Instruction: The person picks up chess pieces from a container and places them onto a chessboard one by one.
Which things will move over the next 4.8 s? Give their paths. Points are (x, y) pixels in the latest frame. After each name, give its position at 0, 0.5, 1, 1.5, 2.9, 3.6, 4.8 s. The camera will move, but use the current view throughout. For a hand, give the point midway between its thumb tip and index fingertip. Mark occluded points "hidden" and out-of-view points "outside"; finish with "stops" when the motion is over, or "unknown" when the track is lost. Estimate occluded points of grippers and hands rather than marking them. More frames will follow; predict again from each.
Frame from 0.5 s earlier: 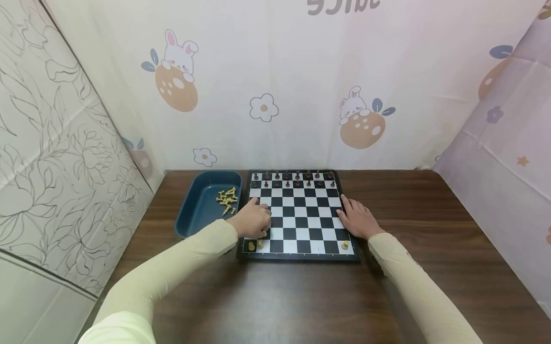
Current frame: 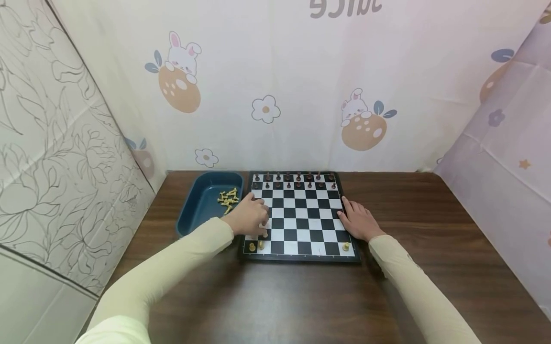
gold chess king: hidden hidden hidden hidden (235, 199) (253, 207) (302, 242)
left hand: (272, 231) (245, 208) (232, 211) (232, 212) (238, 204) (260, 204) (314, 238)

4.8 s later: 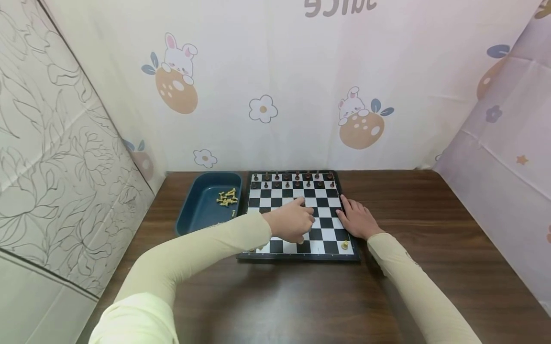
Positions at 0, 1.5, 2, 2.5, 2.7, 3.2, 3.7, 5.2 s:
left hand: (312, 237) (266, 212) (237, 199) (236, 200) (239, 200) (242, 198) (238, 200) (249, 202)

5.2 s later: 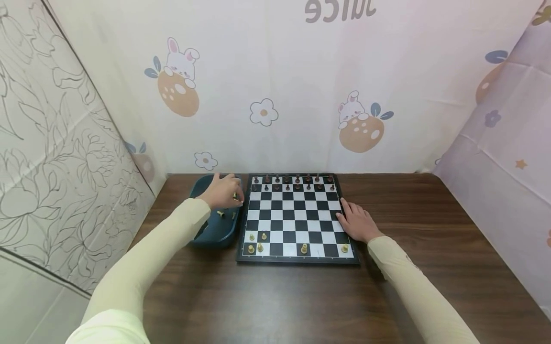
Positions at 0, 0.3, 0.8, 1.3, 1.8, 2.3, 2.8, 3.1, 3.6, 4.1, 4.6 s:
gold chess pawn: (238, 200) (250, 206) (270, 223) (279, 234) stops
left hand: (250, 204) (259, 211) (278, 226) (288, 236) (285, 238) (283, 234) (255, 203) (240, 200) (229, 201) stops

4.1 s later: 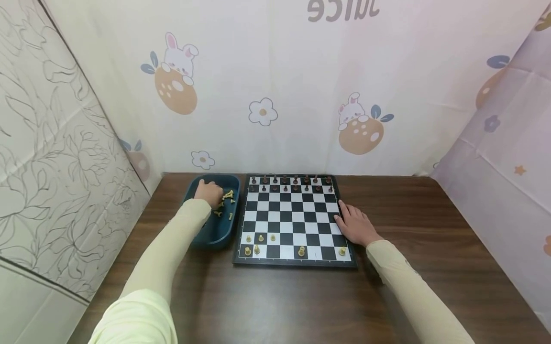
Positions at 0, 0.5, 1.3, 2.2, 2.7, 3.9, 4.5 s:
gold chess knight: hidden hidden (221, 196) (288, 224) (314, 235) (328, 251) (328, 251)
left hand: (226, 202) (224, 204) (230, 196) (294, 226) (323, 234) (348, 244) (327, 229)

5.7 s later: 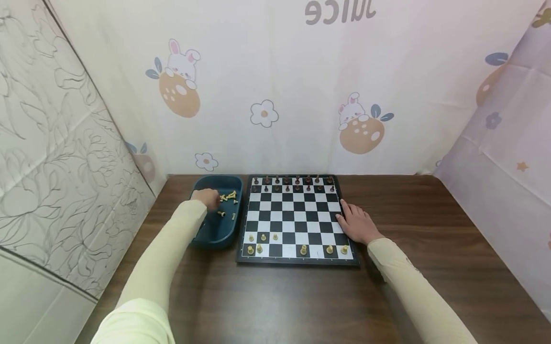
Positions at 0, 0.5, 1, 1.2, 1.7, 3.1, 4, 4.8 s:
gold chess bishop: (221, 214) (221, 214) (221, 214) (221, 213) (220, 209) (266, 233) (275, 248) (275, 250)
left hand: (224, 208) (222, 214) (224, 215) (223, 214) (224, 206) (274, 232) (285, 248) (250, 205)

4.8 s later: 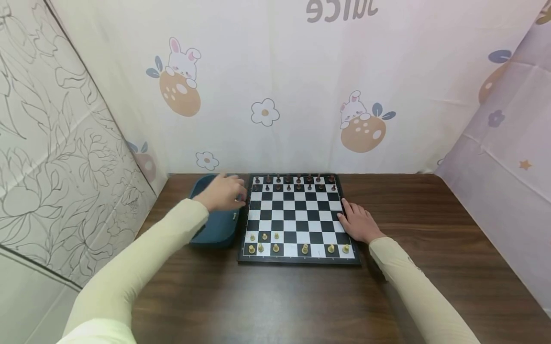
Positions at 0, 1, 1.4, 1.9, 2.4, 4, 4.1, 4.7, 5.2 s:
gold chess queen: hidden hidden hidden (234, 197) (227, 200) (278, 223) (282, 227) (290, 240) (290, 249)
left hand: (251, 205) (233, 197) (236, 197) (237, 198) (229, 199) (285, 220) (289, 225) (299, 239) (299, 244)

